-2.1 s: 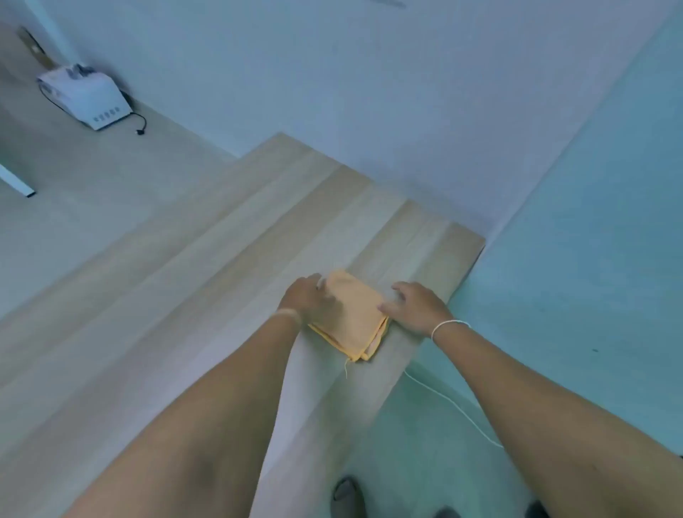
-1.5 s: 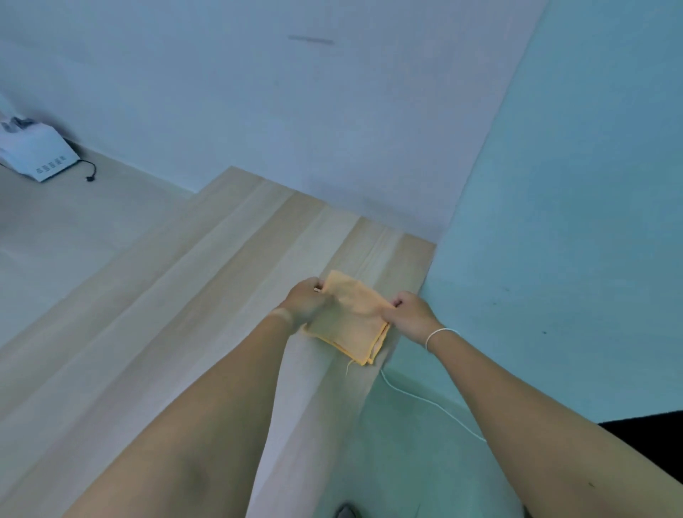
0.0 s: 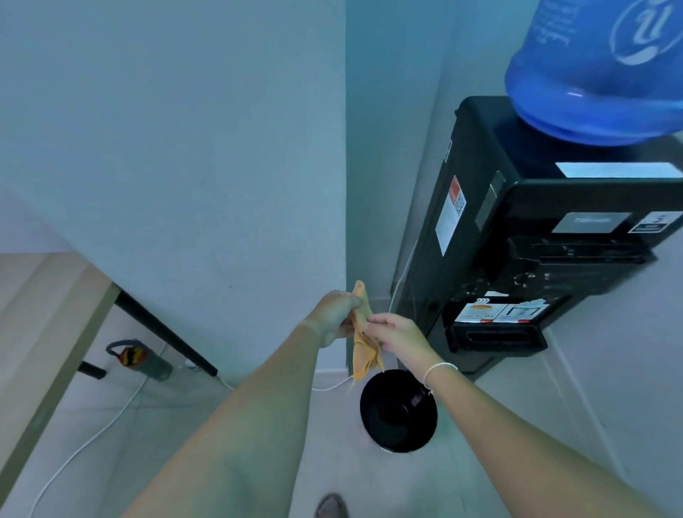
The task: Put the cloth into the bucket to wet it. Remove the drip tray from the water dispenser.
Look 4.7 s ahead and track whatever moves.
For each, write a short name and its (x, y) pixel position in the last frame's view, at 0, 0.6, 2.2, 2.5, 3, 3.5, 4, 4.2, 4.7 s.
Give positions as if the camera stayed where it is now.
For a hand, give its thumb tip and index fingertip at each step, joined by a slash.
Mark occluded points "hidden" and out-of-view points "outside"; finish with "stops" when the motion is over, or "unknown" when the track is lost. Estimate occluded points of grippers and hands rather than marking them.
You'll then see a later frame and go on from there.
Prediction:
orange cloth: (364, 333) (423, 363) (433, 440) (426, 437) stops
black drip tray base: (497, 342) (497, 342) (497, 342) (497, 342) (497, 342) (493, 343) (483, 339) stops
left hand: (358, 307)/(362, 306) (409, 356)/(412, 339) (415, 404)/(418, 408) (415, 406)/(412, 392) (440, 376)/(434, 365) (463, 340)/(458, 340) (452, 338)/(447, 339) (450, 338)/(458, 343) (451, 338)/(458, 343)
right hand: (364, 327)/(364, 320) (439, 350)/(438, 363) (467, 440)/(460, 438) (470, 434)/(468, 428) (500, 391)/(495, 384) (552, 352)/(546, 347) (537, 344)/(529, 345) (535, 343)/(528, 343) (536, 342)/(535, 344)

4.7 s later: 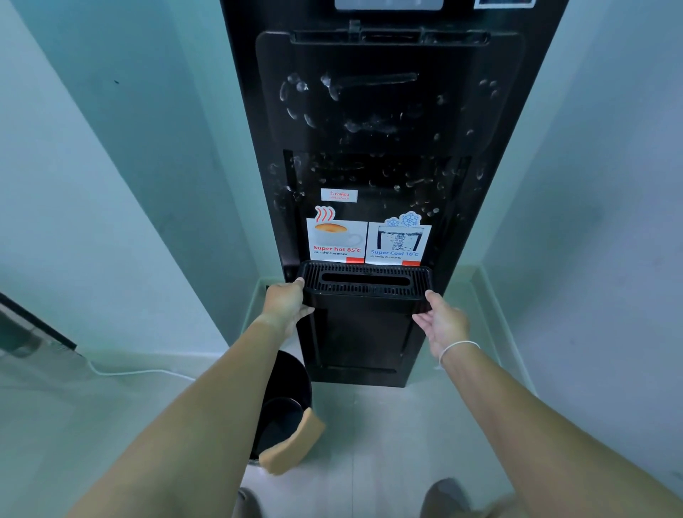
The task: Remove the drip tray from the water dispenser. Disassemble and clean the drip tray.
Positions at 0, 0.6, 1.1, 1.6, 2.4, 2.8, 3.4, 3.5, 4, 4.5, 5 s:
black drip tray base: (365, 295) (366, 294) (365, 293) (366, 295) (344, 287) (264, 342) (234, 399) stops
black slotted drip tray grille: (365, 280) (366, 278) (365, 277) (366, 279) (343, 267) (260, 324) (232, 386) (234, 389) (246, 392) stops
left hand: (301, 281)/(306, 288) (301, 283)/(303, 286) (301, 283)/(303, 286) (304, 275)/(313, 281) (271, 254)/(288, 271) (183, 316)/(204, 330) (182, 373)/(185, 385) (197, 377)/(190, 388) (233, 385)/(227, 373) (235, 414)/(231, 378) (242, 422)/(237, 375)
right hand: (423, 293)/(425, 300) (424, 291)/(426, 302) (424, 290)/(427, 299) (422, 294)/(422, 302) (405, 279)/(402, 284) (319, 333)/(314, 336) (283, 396)/(293, 391) (274, 391)/(281, 381) (237, 414)/(239, 403) (247, 408)/(244, 403) (236, 395)/(241, 403)

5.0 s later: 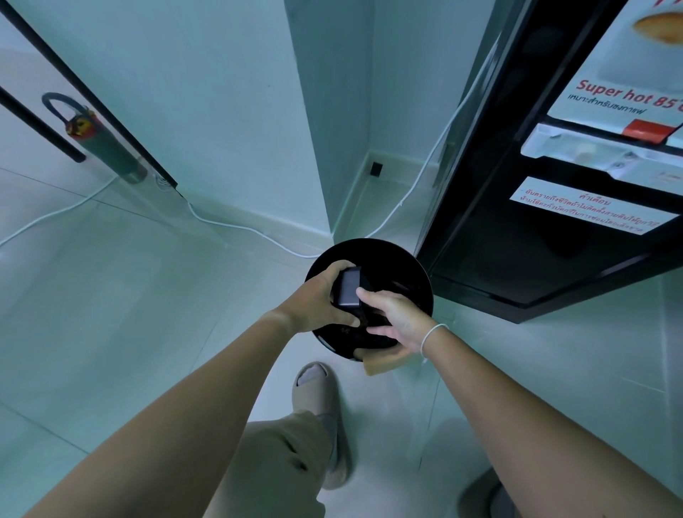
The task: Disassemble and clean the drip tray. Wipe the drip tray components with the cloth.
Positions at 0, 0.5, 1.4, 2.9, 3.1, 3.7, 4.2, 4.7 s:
orange cloth: (386, 360) (386, 360) (386, 360) (386, 360) (380, 358) (372, 342) (368, 292) (346, 304)
black drip tray base: (349, 292) (337, 285) (327, 281) (328, 279) (327, 279) (319, 280) (306, 260) (318, 257)
black slotted drip tray grille: (366, 293) (393, 295) (412, 279) (420, 266) stops
left hand: (357, 322)/(355, 265) (349, 317)/(342, 261) (344, 293)/(319, 247) (346, 276)/(323, 264) (350, 273)/(326, 264) (321, 261)/(313, 262) (307, 237)/(294, 242) (309, 226)/(315, 239)
right hand: (355, 290)/(354, 297) (375, 290)/(372, 298) (443, 330)/(419, 303) (396, 332)/(376, 308) (388, 359)/(382, 344) (391, 327)/(407, 337) (378, 261)/(379, 278) (346, 288)/(344, 274)

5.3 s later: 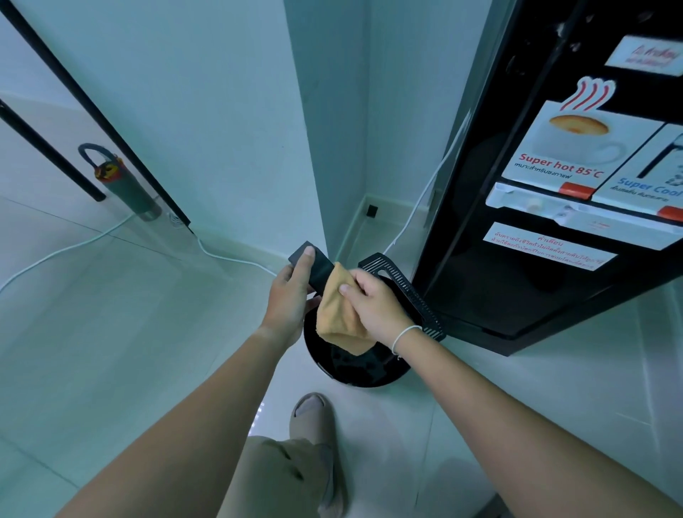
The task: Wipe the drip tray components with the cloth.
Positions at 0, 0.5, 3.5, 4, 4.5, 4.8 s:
orange cloth: (340, 314) (375, 320) (384, 265) (366, 288) (372, 303) (382, 284)
black drip tray base: (321, 276) (307, 290) (326, 312) (341, 285) (353, 268) (358, 272)
left hand: (311, 250)/(322, 260) (273, 230)/(292, 237) (350, 286)/(337, 298) (328, 255)/(342, 278) (339, 253)/(342, 282) (346, 260)/(349, 289)
right hand: (341, 285)/(337, 293) (385, 308)/(376, 309) (400, 250)/(392, 242) (362, 271)/(361, 279) (378, 269)/(380, 285) (389, 250)/(394, 268)

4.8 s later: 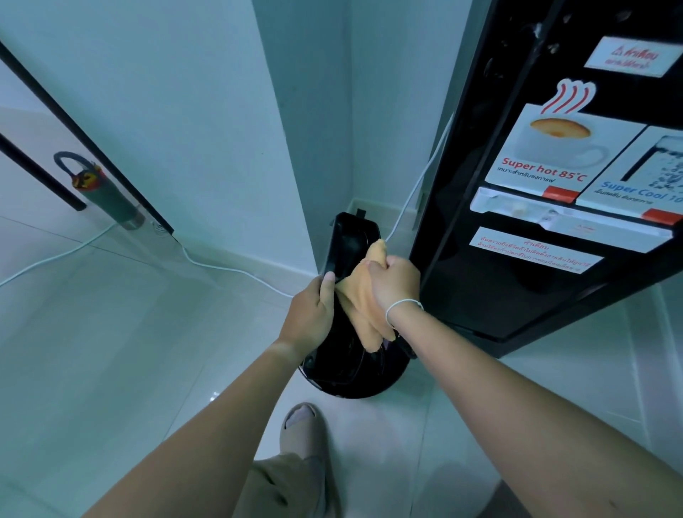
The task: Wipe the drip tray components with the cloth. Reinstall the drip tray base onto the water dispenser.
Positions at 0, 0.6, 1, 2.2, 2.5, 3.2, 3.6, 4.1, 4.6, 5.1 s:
orange cloth: (363, 298) (369, 309) (362, 287) (366, 255) (387, 288) (348, 325) (383, 343) (478, 345) (558, 375) (631, 366)
black drip tray base: (341, 283) (341, 287) (333, 285) (323, 314) (324, 326) (299, 286) (320, 270) (385, 295) (483, 296) (569, 255)
left hand: (330, 271)/(333, 300) (332, 283)/(328, 275) (317, 273)/(335, 276) (310, 285)/(330, 291) (312, 300)/(331, 304) (273, 284)/(282, 279) (306, 259)/(317, 262) (383, 282)/(395, 268) (433, 265)/(425, 231) (450, 215)/(469, 237)
right hand: (374, 259)/(378, 277) (378, 289)/(372, 293) (371, 269)/(356, 257) (380, 252)/(360, 227) (389, 254)/(358, 240) (365, 325)/(342, 302) (399, 328)/(385, 307) (474, 265)/(444, 281) (569, 299)/(539, 311) outside/(603, 304)

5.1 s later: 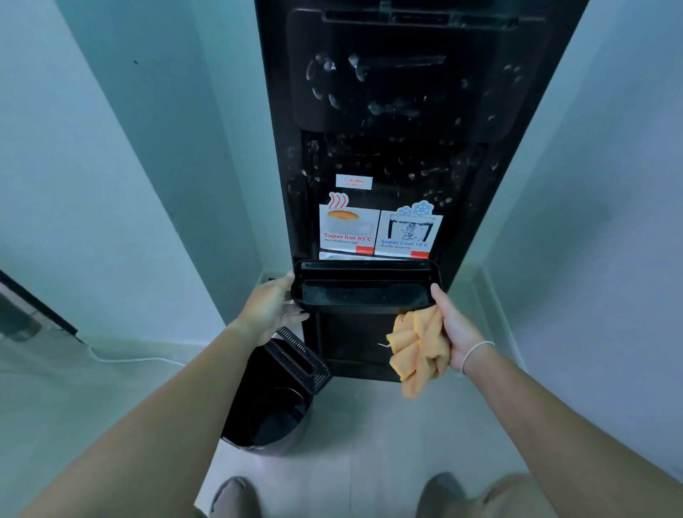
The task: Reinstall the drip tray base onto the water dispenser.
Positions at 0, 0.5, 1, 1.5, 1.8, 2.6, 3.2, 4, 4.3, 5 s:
orange cloth: (418, 348) (423, 329) (424, 335) (424, 338) (422, 340) (443, 342) (390, 268) (382, 264) (331, 259) (326, 265)
black drip tray base: (365, 286) (375, 266) (375, 273) (375, 274) stops
left hand: (293, 274)/(309, 285) (306, 250)/(316, 260) (309, 257)/(318, 268) (309, 261)/(319, 271) (308, 261)/(320, 271) (312, 264)/(322, 269) (314, 267)/(321, 269) (308, 274)/(319, 266) stops
right hand: (424, 284)/(406, 313) (439, 260)/(415, 299) (438, 270)/(417, 307) (435, 277)/(423, 310) (435, 277)/(420, 312) (422, 318)/(412, 305) (342, 258)/(325, 260) (347, 267)/(330, 268) (358, 273)/(341, 270) (357, 281)/(350, 281)

